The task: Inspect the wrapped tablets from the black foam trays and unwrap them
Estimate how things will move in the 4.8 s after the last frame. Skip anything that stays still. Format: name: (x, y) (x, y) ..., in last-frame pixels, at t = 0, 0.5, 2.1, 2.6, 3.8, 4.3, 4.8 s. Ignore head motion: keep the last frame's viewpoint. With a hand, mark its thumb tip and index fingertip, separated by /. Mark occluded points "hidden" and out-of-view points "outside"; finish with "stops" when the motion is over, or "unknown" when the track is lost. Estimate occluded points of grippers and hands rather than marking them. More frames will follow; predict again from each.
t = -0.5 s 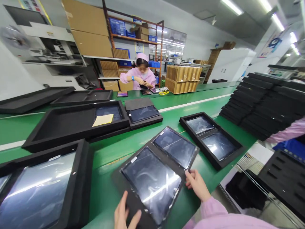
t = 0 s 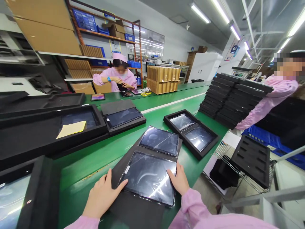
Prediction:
film-wrapped tablet: (149, 177) (147, 176) (143, 191) (143, 191) (149, 187) (172, 175) (190, 162)
film-wrapped tablet: (160, 141) (143, 140) (139, 144) (142, 143) (146, 142) (151, 142) (159, 133)
flat black foam tray: (149, 164) (145, 166) (141, 164) (141, 164) (147, 162) (161, 158) (173, 147)
right hand: (168, 169)/(171, 161) (163, 155)/(166, 149) (155, 144)/(157, 140) (157, 144)/(160, 139) (172, 179)/(173, 172) (189, 177)/(183, 177) (205, 167)/(203, 164)

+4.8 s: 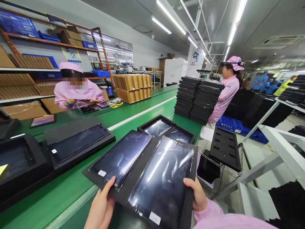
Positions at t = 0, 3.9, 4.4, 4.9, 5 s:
film-wrapped tablet: (164, 180) (141, 164) stops
film-wrapped tablet: (122, 156) (152, 125) stops
flat black foam tray: (141, 169) (151, 143) stops
film-wrapped tablet: hidden (110, 219) (115, 214) (114, 217) (117, 215)
clear plastic film: hidden (110, 219) (115, 214) (114, 217) (117, 215)

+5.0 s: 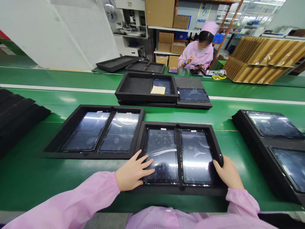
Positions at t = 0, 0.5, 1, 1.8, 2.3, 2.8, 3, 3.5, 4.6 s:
clear plastic film: (161, 156) (160, 157) (160, 157) (155, 149) (159, 157) (118, 189) (123, 187) (160, 155) (155, 152)
left hand: (142, 183)/(155, 173) (140, 178)/(151, 188) (143, 177)/(144, 191) (130, 168)/(134, 172) (146, 193)/(157, 185) (148, 197)/(155, 186) (145, 193)/(155, 184) (158, 169)/(164, 161) (183, 167)/(189, 155)
right hand: (214, 158)/(215, 159) (215, 158)/(214, 157) (215, 159)/(214, 158) (182, 153)/(179, 148) (173, 164)/(165, 160) (147, 212)/(154, 215) (161, 193)/(159, 203) (180, 179)/(171, 176) (200, 133)/(201, 131)

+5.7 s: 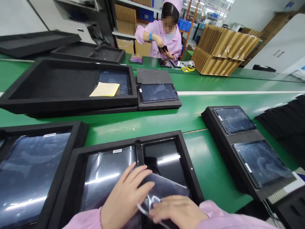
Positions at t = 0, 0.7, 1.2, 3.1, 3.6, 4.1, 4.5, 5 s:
film-wrapped tablet: (111, 184) (111, 184) (111, 184) (112, 211) (115, 198) outside (99, 226) outside
film-wrapped tablet: (167, 175) (167, 175) (167, 175) (121, 206) (116, 180) outside (109, 228) outside
clear plastic film: (162, 194) (155, 176) (161, 174) hidden hidden hidden hidden hidden
left hand: (144, 184)/(151, 183) (147, 170)/(131, 150) (148, 171)/(142, 161) (105, 190)/(108, 184) (55, 213)/(90, 180) (38, 152)/(112, 162) (62, 132)/(104, 150) (67, 131)/(104, 150)
right hand: (152, 228)/(146, 221) (161, 164)/(165, 138) (190, 158)/(190, 142) (133, 171)/(141, 173) (129, 203)/(138, 175) outside/(77, 216) outside/(96, 191) outside/(103, 221)

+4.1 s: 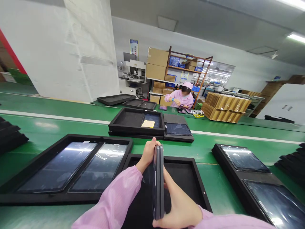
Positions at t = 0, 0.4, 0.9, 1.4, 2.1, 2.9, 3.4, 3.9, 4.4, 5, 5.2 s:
film-wrapped tablet: (156, 182) (159, 171) (159, 170) (156, 173) (157, 171) (157, 169) (157, 169) (158, 168) (158, 171) (162, 182) (162, 183)
film-wrapped tablet: (162, 182) (164, 170) (164, 170) (160, 173) (162, 171) (162, 168) (162, 169) (162, 168) (163, 171) (167, 182) (167, 181)
left hand: (158, 134)/(162, 151) (156, 133)/(157, 148) (156, 133)/(156, 147) (157, 133)/(157, 148) (157, 133)/(158, 147) (156, 133)/(155, 147) (156, 133)/(155, 147) (156, 132)/(154, 147) (158, 132)/(157, 148) (162, 137)/(162, 153) (162, 137)/(162, 153)
right hand: (150, 219)/(157, 159) (162, 174)/(157, 159) (164, 168)/(159, 171) (166, 167)/(168, 183) (157, 190)/(166, 189) (162, 181)/(167, 189) (164, 181)/(167, 189) (165, 176)/(168, 188) (166, 183)/(169, 193) (163, 198)/(171, 205) (161, 200)/(173, 205)

